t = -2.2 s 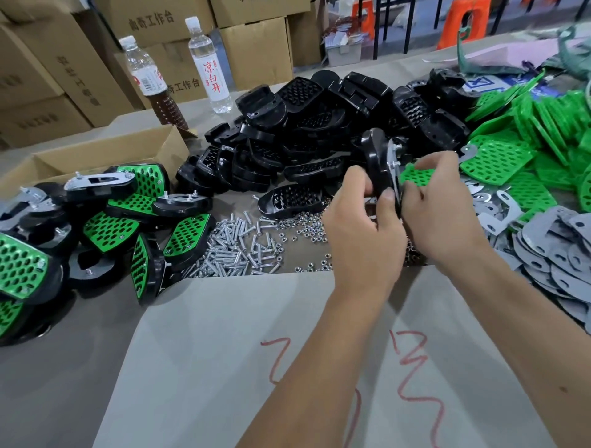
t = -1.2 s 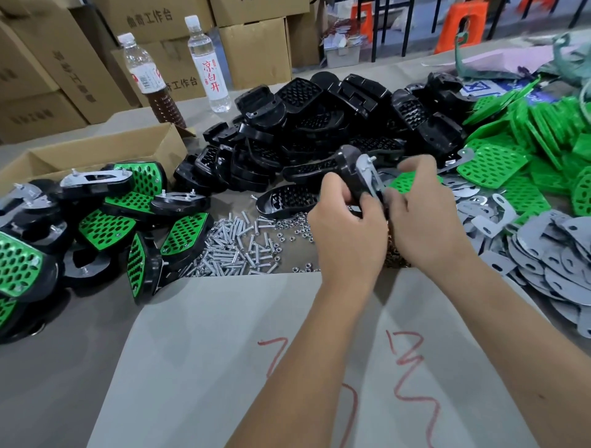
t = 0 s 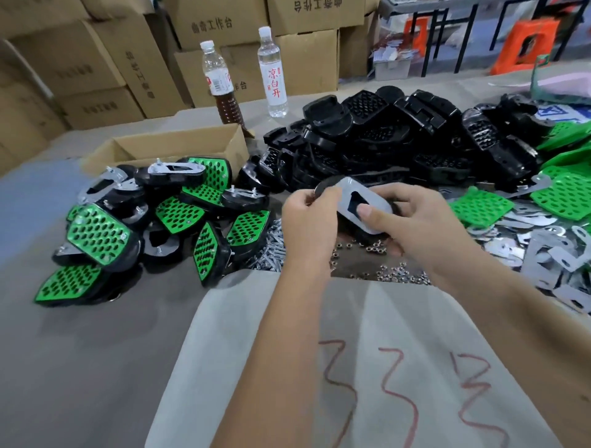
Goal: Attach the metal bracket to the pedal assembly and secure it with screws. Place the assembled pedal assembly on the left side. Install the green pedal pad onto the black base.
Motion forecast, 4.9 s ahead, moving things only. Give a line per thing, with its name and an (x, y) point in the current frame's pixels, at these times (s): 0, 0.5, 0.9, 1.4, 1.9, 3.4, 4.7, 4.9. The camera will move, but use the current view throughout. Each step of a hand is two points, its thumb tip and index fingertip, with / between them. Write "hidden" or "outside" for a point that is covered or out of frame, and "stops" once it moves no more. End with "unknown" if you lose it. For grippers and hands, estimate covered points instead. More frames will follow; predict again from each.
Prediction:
black pedal assembly with silver bracket: (356, 207) (203, 190) (199, 205) stops
black pedal base: (328, 116) (328, 116) (328, 116) (328, 116) (391, 157) (425, 175) (392, 211) (394, 207)
left hand: (342, 189)/(338, 205) (196, 186)/(155, 187) (310, 175)/(306, 171) (319, 172)/(321, 163) (344, 166)/(341, 163) (404, 179)/(413, 177) (375, 207)/(374, 211) (385, 210)/(381, 203)
right hand: (360, 208)/(361, 199) (229, 168)/(236, 166) (335, 208)/(346, 200) (351, 157)/(335, 98) (397, 147)/(396, 153) (448, 174)/(436, 148) (467, 200)/(465, 193) (467, 203)/(461, 200)

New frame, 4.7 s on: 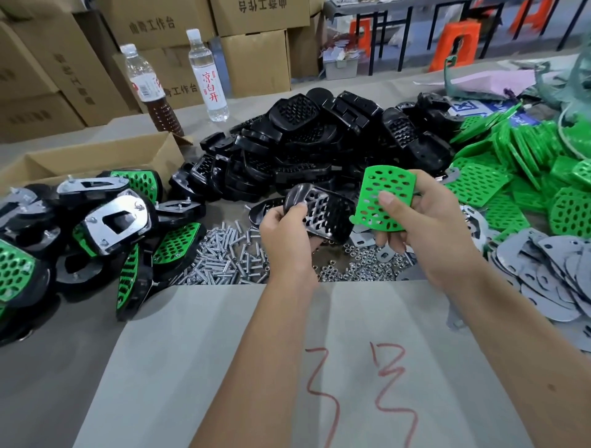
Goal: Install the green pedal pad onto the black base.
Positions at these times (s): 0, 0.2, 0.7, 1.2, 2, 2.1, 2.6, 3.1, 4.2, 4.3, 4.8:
black pedal base: (320, 212) (323, 207) (314, 197) (358, 203) (348, 202) (347, 202) (342, 205) (345, 207) (359, 208) (361, 206) (369, 206)
green perforated pad with corner nub: (383, 198) (382, 203) (374, 192) (443, 184) stops
green perforated pedal pad: hidden hidden hidden hidden (364, 194) (360, 195) (361, 194) (383, 199) (367, 208) (370, 206) (374, 200)
left hand: (305, 209)/(302, 213) (313, 211)/(309, 205) (302, 202)/(296, 167) (346, 208)/(341, 177) (329, 204)/(331, 179) (329, 203)/(331, 180) (328, 200)/(331, 179) (316, 192)/(335, 186) (352, 209)/(336, 191) (355, 207)/(338, 191) (367, 230)/(351, 205)
right hand: (381, 196)/(380, 190) (381, 199)/(377, 196) (389, 196)/(404, 167) (452, 202)/(477, 167) (386, 196)/(377, 185) (374, 208)/(370, 184) (376, 203)/(373, 179) (391, 181)/(381, 172) (359, 207)/(380, 192) (365, 204)/(370, 191) (380, 198)/(400, 198)

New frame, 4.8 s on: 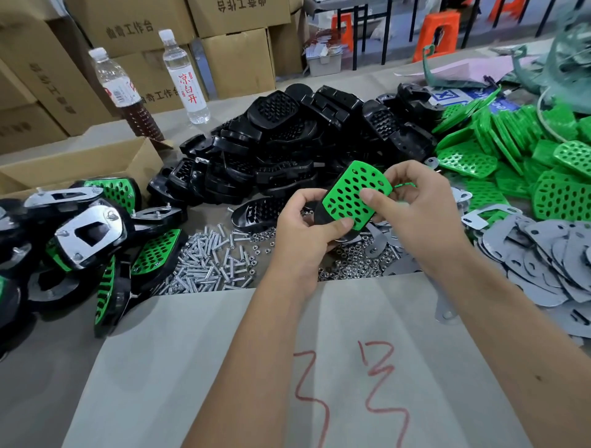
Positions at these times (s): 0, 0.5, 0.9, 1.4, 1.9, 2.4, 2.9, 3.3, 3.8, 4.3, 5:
black pedal base: (349, 201) (342, 202) (348, 203) (347, 201) (343, 202) (339, 209) (344, 213) (346, 219) (351, 220) (353, 216) (345, 205)
green perforated pedal pad: (356, 195) (350, 196) (355, 197) (353, 197) (349, 196) (345, 205) (350, 209) (350, 217) (357, 216) (356, 213) (349, 203)
left hand: (352, 227)/(333, 201) (341, 222)/(338, 207) (347, 218)/(348, 205) (343, 210)/(345, 203) (337, 209)/(342, 197) (327, 192)/(338, 198) (335, 194)/(347, 200) (334, 200)/(338, 202) (342, 203)/(348, 205) (338, 200)/(347, 210) (366, 235)/(348, 208)
right hand: (362, 193)/(383, 191) (356, 195)/(377, 196) (363, 193)/(380, 197) (361, 193)/(377, 184) (356, 192)/(371, 185) (354, 191)/(348, 183) (358, 196)/(349, 184) (355, 192)/(345, 197) (363, 189)/(353, 192) (363, 174)/(352, 214) (376, 184)/(358, 199)

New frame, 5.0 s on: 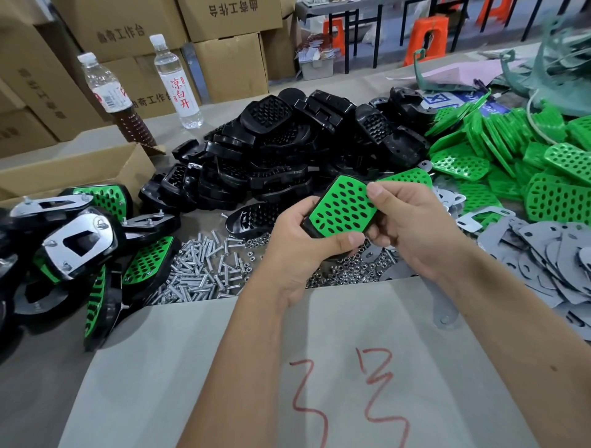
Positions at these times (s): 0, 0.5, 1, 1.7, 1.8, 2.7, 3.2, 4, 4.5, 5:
black pedal base: (340, 210) (340, 197) (333, 210) (335, 209) (334, 205) (323, 192) (184, 200) (281, 225) (295, 224) (307, 226)
green perforated pedal pad: (344, 208) (347, 195) (339, 207) (341, 207) (341, 202) (330, 194) (191, 202) (283, 231) (296, 233) (308, 234)
silver screw: hidden hidden hidden hidden hidden hidden hidden (330, 200) (319, 211) (322, 211)
left hand: (362, 240)/(343, 213) (331, 214)/(330, 203) (315, 218)/(320, 213) (312, 218)/(320, 215) (311, 211)/(319, 208) (322, 197)/(318, 189) (191, 203)/(179, 199) (284, 215)/(288, 210) (302, 217)/(300, 209) (314, 220)/(307, 215)
right hand: (370, 188)/(353, 204) (374, 185)/(355, 195) (365, 200)/(349, 202) (366, 195)/(355, 206) (366, 192)/(356, 204) (347, 200)/(347, 191) (243, 283)/(231, 271) (327, 208)/(324, 193) (333, 213)/(319, 212) (323, 204)/(330, 214)

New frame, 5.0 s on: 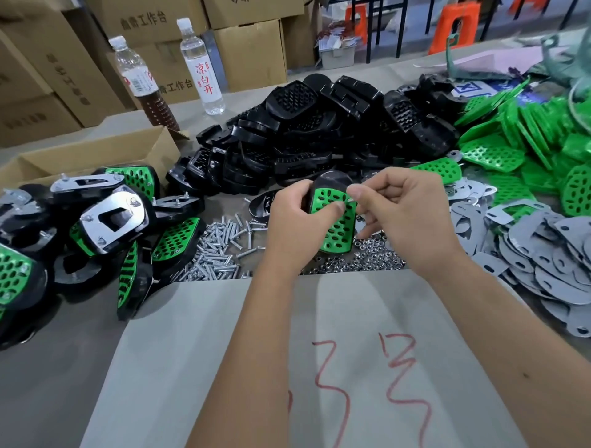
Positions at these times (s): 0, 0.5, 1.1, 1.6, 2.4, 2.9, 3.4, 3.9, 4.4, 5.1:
black pedal base: (331, 212) (331, 215) (336, 205) (237, 193) (323, 191) (346, 194) (349, 188) (346, 186) (352, 197) (245, 179)
green perforated pedal pad: (332, 220) (332, 223) (337, 213) (243, 199) (328, 199) (351, 204) (355, 195) (351, 192) (359, 202) (252, 183)
left hand: (340, 205)/(332, 201) (338, 208)/(334, 201) (342, 198)/(344, 190) (237, 170)/(228, 182) (320, 198)/(321, 181) (349, 211)/(346, 184) (346, 219)/(353, 165) (344, 219)/(352, 161) (341, 210)/(344, 182) (225, 175)/(230, 168)
right hand: (350, 190)/(356, 200) (352, 190)/(358, 203) (351, 183)/(354, 194) (290, 249)/(282, 238) (358, 177)/(352, 172) (356, 187)/(353, 188) (366, 184)/(363, 188) (363, 189)/(362, 191) (390, 152)/(378, 165) (327, 208)/(335, 224)

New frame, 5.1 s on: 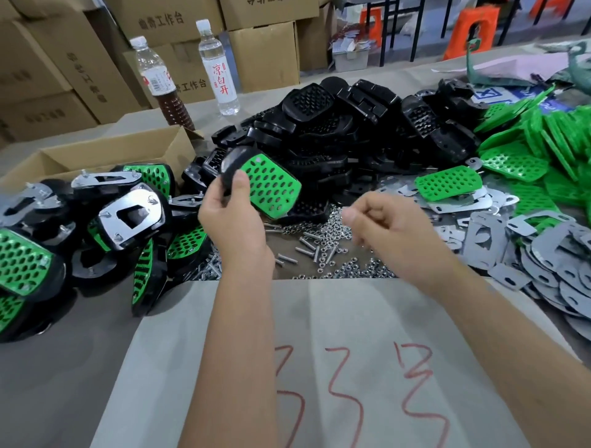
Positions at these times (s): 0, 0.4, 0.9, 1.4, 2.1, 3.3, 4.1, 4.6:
black pedal base: (261, 181) (239, 179) (323, 188) (338, 194) (341, 181) (345, 189) (357, 185) (336, 200)
green perforated pedal pad: (268, 186) (243, 178) (327, 190) (343, 199) (346, 188) (352, 194) (362, 189) hidden
silver screw: hidden hidden (377, 191) (359, 204) hidden hidden hidden hidden
left hand: (241, 177)/(247, 170) (252, 185)/(247, 182) (329, 199)/(312, 179) (351, 204)/(332, 182) (353, 194)/(334, 174) (357, 200)/(339, 188) (359, 193)/(352, 191) (335, 197)/(343, 195)
right hand: (343, 213)/(350, 229) (289, 248)/(294, 250) (376, 197)/(370, 189) (362, 205)/(364, 206) (367, 201)/(361, 191) (373, 199)/(368, 197) (374, 204)/(382, 192) (369, 229)/(354, 197)

